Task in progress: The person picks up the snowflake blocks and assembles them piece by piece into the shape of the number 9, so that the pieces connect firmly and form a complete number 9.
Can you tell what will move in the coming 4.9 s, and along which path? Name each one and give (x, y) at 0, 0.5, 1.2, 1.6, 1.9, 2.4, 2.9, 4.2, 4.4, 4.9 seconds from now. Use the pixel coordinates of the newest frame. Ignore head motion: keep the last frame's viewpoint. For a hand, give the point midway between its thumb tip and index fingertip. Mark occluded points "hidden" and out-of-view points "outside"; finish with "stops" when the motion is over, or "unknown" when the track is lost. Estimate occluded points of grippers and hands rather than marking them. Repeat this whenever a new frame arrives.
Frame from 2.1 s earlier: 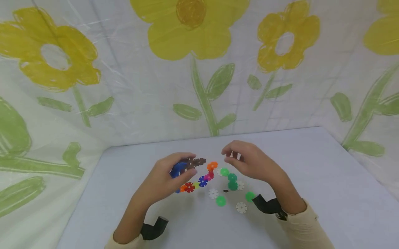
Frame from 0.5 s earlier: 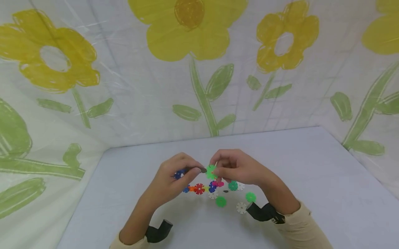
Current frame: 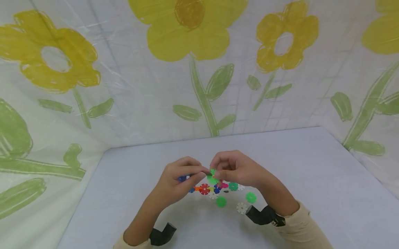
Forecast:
multicolored snowflake block assembly: (199, 183) (197, 173) (196, 170) (196, 172) (198, 173) (196, 173) (181, 166) (187, 173) (191, 176) (199, 175)
light green snowflake block: (212, 176) (193, 151) (194, 153) (196, 155) (197, 158) (195, 156) (194, 155) (206, 170) (208, 173) hidden
teal snowflake block: (232, 179) (232, 179) (232, 179) (232, 179) (232, 179) (232, 179) (232, 179) (225, 157) (220, 158) (213, 169)
left hand: (203, 175) (181, 154) (188, 154) (190, 158) (193, 160) (188, 157) (176, 152) (185, 163) (188, 164) (199, 171)
right hand: (211, 175) (212, 156) (205, 155) (204, 154) (205, 155) (204, 155) (212, 159) (225, 157) (219, 157) (212, 167)

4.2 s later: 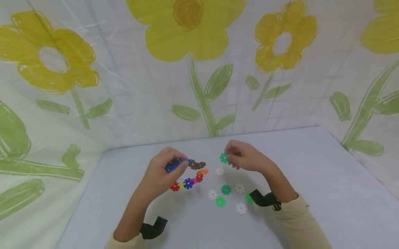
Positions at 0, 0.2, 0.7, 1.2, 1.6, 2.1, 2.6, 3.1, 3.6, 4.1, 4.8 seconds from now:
multicolored snowflake block assembly: (186, 174) (191, 177) (199, 176) (205, 180) (205, 182) (194, 187) (190, 185) (191, 183) (189, 183) (193, 187) (197, 189)
light green snowflake block: (206, 171) (207, 173) hidden hidden hidden hidden hidden hidden hidden hidden (211, 186)
teal snowflake block: (224, 158) (219, 158) (213, 169) (215, 176) (215, 177) (202, 172) (197, 169) (197, 169) (196, 169) (199, 173) (203, 174)
light green snowflake block: (221, 202) (221, 202) (221, 202) (221, 202) (221, 202) (221, 202) (218, 203) (223, 209) (218, 211) (219, 169) (212, 169)
left hand: (185, 164) (188, 164) (198, 172) (203, 177) (205, 180) (199, 176) (195, 173) (197, 173) (195, 172) (198, 176) (202, 177)
right hand: (224, 158) (219, 157) (212, 167) (213, 174) (212, 175) (214, 177) (217, 202) (217, 205) (215, 210) (215, 176) (210, 176)

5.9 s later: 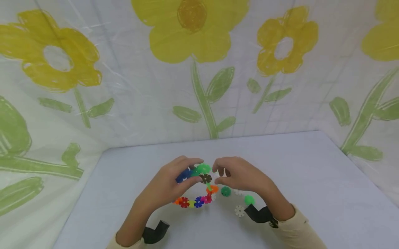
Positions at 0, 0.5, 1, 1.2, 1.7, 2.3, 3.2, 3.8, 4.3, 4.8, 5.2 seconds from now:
multicolored snowflake block assembly: (196, 188) (197, 186) (195, 181) (196, 181) (199, 180) (200, 180) (199, 181) (202, 180) (200, 178) (202, 182) (203, 184)
light green snowflake block: (209, 186) (210, 182) (208, 179) (209, 179) (211, 178) (211, 178) (210, 177) (210, 174) (208, 172) (211, 177) (213, 180)
teal snowflake block: (195, 172) (193, 167) hidden hidden hidden hidden hidden (188, 165) (187, 164) (190, 167) (193, 169)
light green snowflake block: (203, 169) (200, 162) (199, 161) (199, 161) (204, 166) (203, 166) (193, 166) (194, 164) (193, 163) (196, 166) (198, 169)
teal snowflake block: (226, 192) (224, 189) (218, 167) (217, 164) (214, 167) (211, 167) (203, 166) (200, 162) (199, 161) (202, 165) (204, 168)
light green snowflake block: (249, 200) (249, 200) (249, 200) (249, 200) (249, 200) (249, 200) (249, 200) (249, 200) (249, 198) (230, 167) (216, 164)
left hand: (200, 173) (197, 165) (196, 163) (197, 165) (201, 170) (200, 170) (200, 172) (196, 168) (195, 167) (198, 171) (201, 174)
right hand: (212, 181) (222, 193) (215, 172) (214, 165) (212, 166) (209, 167) (211, 167) (249, 205) (247, 200) (228, 173) (213, 171)

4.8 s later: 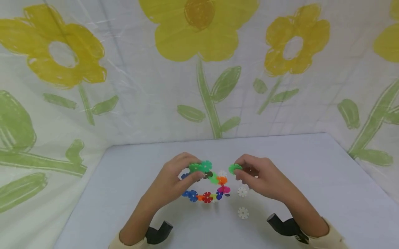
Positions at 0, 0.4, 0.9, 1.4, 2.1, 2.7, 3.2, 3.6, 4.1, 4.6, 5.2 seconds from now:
light green snowflake block: (214, 178) (217, 181) (218, 186) (217, 185) (213, 179) (213, 180) (211, 179) (212, 180) (212, 180) (207, 180) (201, 179)
light green snowflake block: (235, 169) (221, 166) (219, 170) (214, 170) (212, 166) (213, 168) (213, 166) (213, 164) (215, 168) (215, 169) (197, 167)
white snowflake block: (243, 213) (243, 213) (243, 213) (243, 213) (243, 213) (237, 193) (233, 175) (228, 159) (226, 168) (223, 169) (206, 166)
right hand: (232, 174) (218, 172) (217, 174) (214, 173) (234, 195) (229, 187) (227, 184) (225, 157) (223, 161) (220, 164) (212, 163)

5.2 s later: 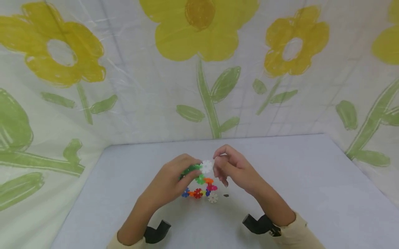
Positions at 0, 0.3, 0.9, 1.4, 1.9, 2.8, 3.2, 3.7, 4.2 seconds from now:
light green snowflake block: (196, 167) (190, 163) (191, 166) (193, 168) (194, 170) (194, 172) (189, 167) (186, 162) (187, 161)
white snowflake block: (206, 167) (200, 162) (200, 164) (202, 167) (204, 168) (203, 171) (199, 163) (193, 157) (194, 156)
white snowflake block: (213, 198) (213, 198) (214, 178) (214, 163) (212, 166) (211, 169) (206, 156) (201, 148) (202, 149)
white snowflake block: (221, 175) (221, 175) (221, 175) (221, 175) hidden hidden hidden hidden (218, 158)
left hand: (199, 171) (194, 167) (198, 169) (200, 171) (200, 172) (202, 174) (197, 163) (192, 156) (194, 156)
right hand: (211, 163) (209, 192) (211, 188) (212, 165) (211, 169) (209, 171) (213, 169) (219, 180) (216, 158)

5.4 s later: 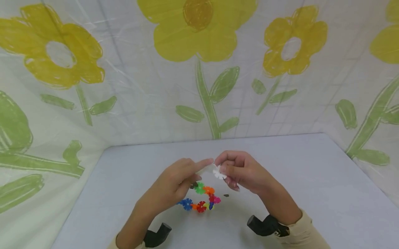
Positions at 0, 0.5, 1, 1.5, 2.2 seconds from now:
white snowflake block: (209, 166) (207, 157) (203, 152) (202, 150) hidden
white snowflake block: (220, 172) (216, 162) (212, 156) (210, 154) (213, 159)
white snowflake block: (236, 175) (236, 175) (236, 174) (229, 156) (223, 158)
left hand: (202, 170) (201, 166) (196, 160) (194, 158) (198, 162)
right hand: (217, 170) (223, 154) (235, 177) (225, 159) (219, 160)

